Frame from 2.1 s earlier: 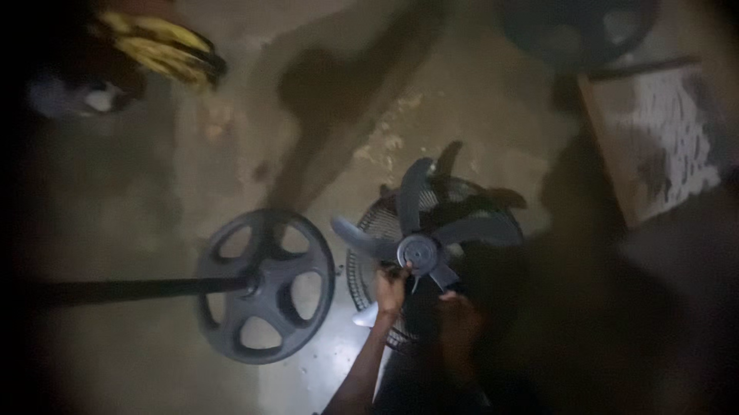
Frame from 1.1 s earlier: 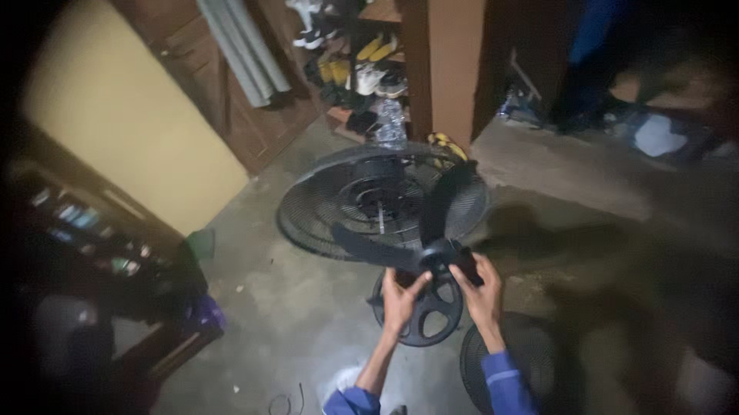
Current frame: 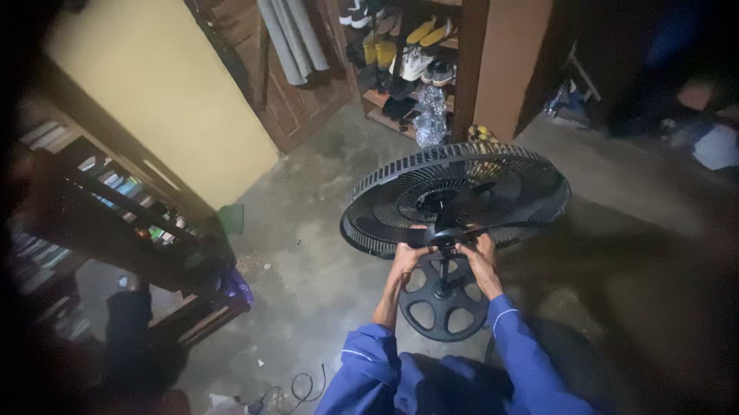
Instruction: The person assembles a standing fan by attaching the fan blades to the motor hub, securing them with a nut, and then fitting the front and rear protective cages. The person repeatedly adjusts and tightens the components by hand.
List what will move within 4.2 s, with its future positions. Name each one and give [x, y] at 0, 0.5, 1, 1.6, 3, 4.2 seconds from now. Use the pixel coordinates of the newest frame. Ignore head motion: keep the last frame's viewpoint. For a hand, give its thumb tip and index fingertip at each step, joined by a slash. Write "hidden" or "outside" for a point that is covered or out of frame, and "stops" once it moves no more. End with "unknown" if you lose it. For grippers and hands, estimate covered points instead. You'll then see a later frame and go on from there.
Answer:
black fan blade propeller: [445, 233] [445, 241] [450, 247] [445, 245] [463, 239] [460, 260]
left hand: [435, 250]/[427, 232] [435, 256]/[428, 252] [441, 261]/[436, 248] [432, 261]/[433, 241] [446, 229]/[454, 227] [451, 226]/[457, 231]
right hand: [457, 246]/[465, 229] [460, 250]/[464, 230] [466, 254]/[468, 235] [460, 257]/[467, 236] [454, 248]/[483, 238] [461, 271]/[470, 251]

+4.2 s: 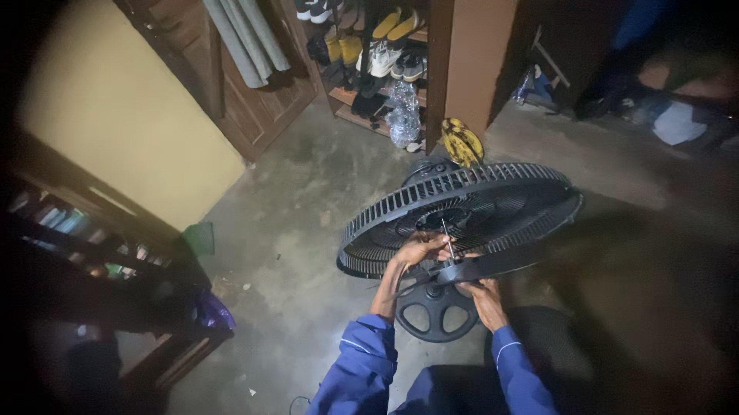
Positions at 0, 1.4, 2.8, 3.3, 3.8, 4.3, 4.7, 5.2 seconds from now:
black fan blade propeller: [457, 272] [453, 261] [455, 256] [443, 255] [443, 247] [439, 246] [445, 245] [451, 249]
left hand: [444, 237]/[451, 241] [442, 238]/[447, 241] [392, 237]/[373, 206] [402, 193]/[420, 168] [403, 195]/[426, 169] [400, 194]/[423, 168] [414, 204]/[414, 174] [431, 266]/[447, 268]
right hand: [460, 284]/[466, 261] [456, 274]/[469, 255] [446, 266]/[469, 255] [420, 261]/[464, 250] [420, 256]/[466, 248] [428, 258]/[465, 245] [419, 251]/[466, 240] [489, 216]/[492, 217]

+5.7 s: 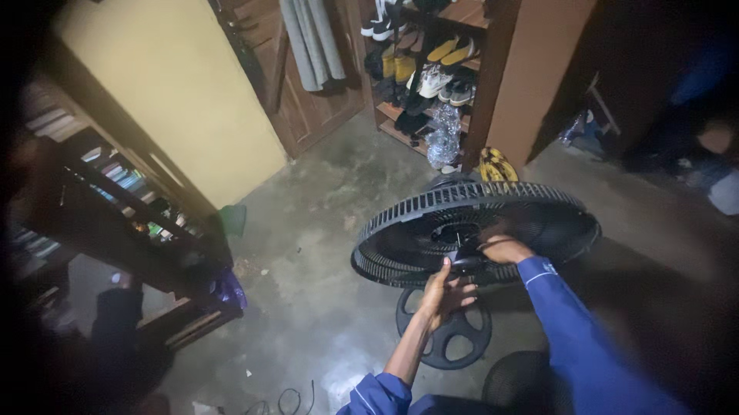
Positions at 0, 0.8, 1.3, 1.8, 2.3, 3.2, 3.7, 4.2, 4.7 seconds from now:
black fan blade propeller: [465, 261] [455, 261] [456, 261] [485, 268] stops
small round blade retaining nut: hidden hidden hidden hidden hidden hidden outside outside [609, 378]
left hand: [445, 261]/[466, 269] [438, 259]/[467, 273] [439, 260]/[465, 273] [498, 291]/[512, 301] [635, 401]/[636, 404] outside outside [617, 407]/[619, 407] [592, 363]/[594, 357]
right hand: [478, 249]/[478, 248] [450, 249]/[445, 252] [450, 247]/[444, 252] [573, 286]/[562, 276] outside outside outside outside [637, 394]/[625, 369]

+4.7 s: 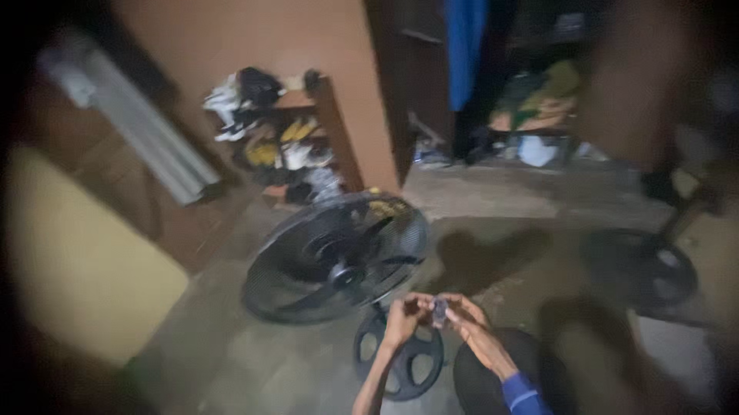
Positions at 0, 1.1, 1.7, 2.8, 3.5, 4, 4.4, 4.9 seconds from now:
small round blade retaining nut: [439, 310] [362, 281] [356, 271] [348, 285] stops
left hand: [430, 307]/[430, 302] [350, 285]/[333, 278] [332, 268]/[338, 259] [340, 261]/[347, 262] [341, 260]/[348, 264] [344, 260]/[350, 266] stops
right hand: [449, 309]/[441, 296] [353, 283]/[368, 271] [348, 273]/[363, 263] [355, 282]/[347, 286] [355, 283]/[356, 284] [355, 286]/[351, 289] [361, 283]/[349, 293] [350, 282]/[349, 290]

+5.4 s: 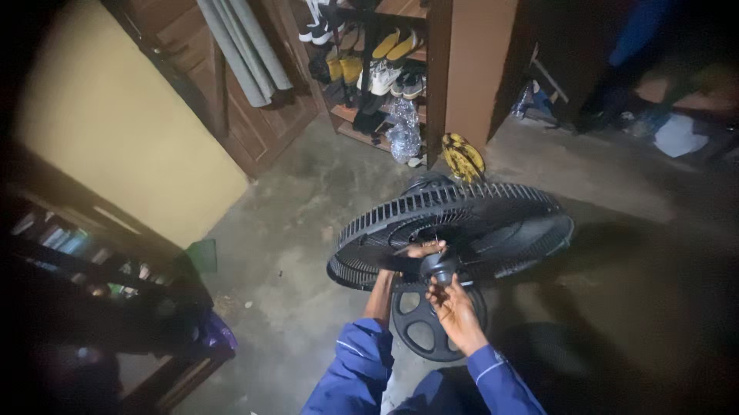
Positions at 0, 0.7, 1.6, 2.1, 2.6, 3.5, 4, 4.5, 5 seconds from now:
small round blade retaining nut: [442, 277] [440, 283] [445, 287] [443, 292] [463, 283] hidden hidden hidden hidden
left hand: [436, 246]/[441, 251] [428, 247]/[436, 245] [439, 291]/[438, 281] [430, 294]/[423, 285] [419, 270]/[419, 248] [424, 281]/[406, 259] [426, 282]/[413, 263] [428, 280]/[412, 259] [427, 281]/[410, 254]
right hand: [457, 279]/[435, 284] [443, 291]/[436, 288] [448, 302]/[450, 276] [439, 307]/[450, 295] [455, 286]/[461, 269] [439, 241]/[436, 245] [449, 252]/[432, 242] [445, 254]/[421, 244] [452, 258]/[428, 244]

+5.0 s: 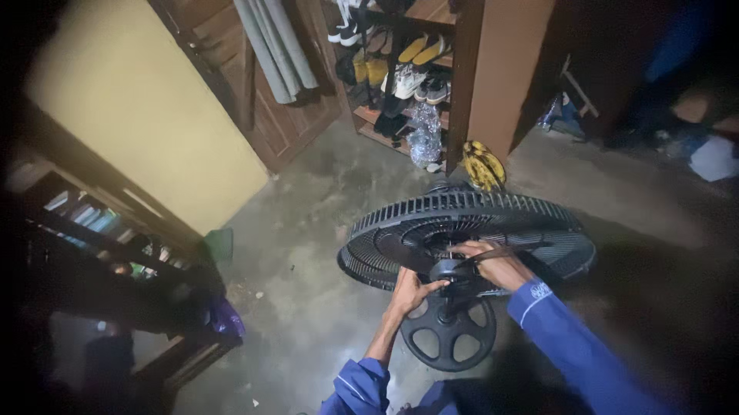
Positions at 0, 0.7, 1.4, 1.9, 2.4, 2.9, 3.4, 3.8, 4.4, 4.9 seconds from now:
black fan blade propeller: [451, 271] [461, 279] [466, 276] [464, 284] [459, 281] [460, 272] [461, 271] [464, 271] stops
small round blade retaining nut: hidden hidden hidden [458, 316] [471, 315] [467, 309] [469, 290] stops
left hand: [447, 286]/[431, 257] [447, 259]/[457, 256] [450, 256]/[461, 257] [452, 254]/[462, 257] [441, 261]/[452, 259] [447, 294]/[432, 270] [452, 282]/[436, 260] [451, 286]/[442, 260] [449, 286]/[446, 264] [459, 289]/[449, 266]
right hand: [475, 264]/[452, 249] [457, 296]/[486, 281] [450, 288]/[472, 285] [459, 288]/[487, 290] [472, 313]/[483, 289] [461, 314]/[469, 295] [457, 298]/[478, 285] [459, 290]/[478, 283] [466, 284]/[471, 284] [467, 290]/[476, 286]

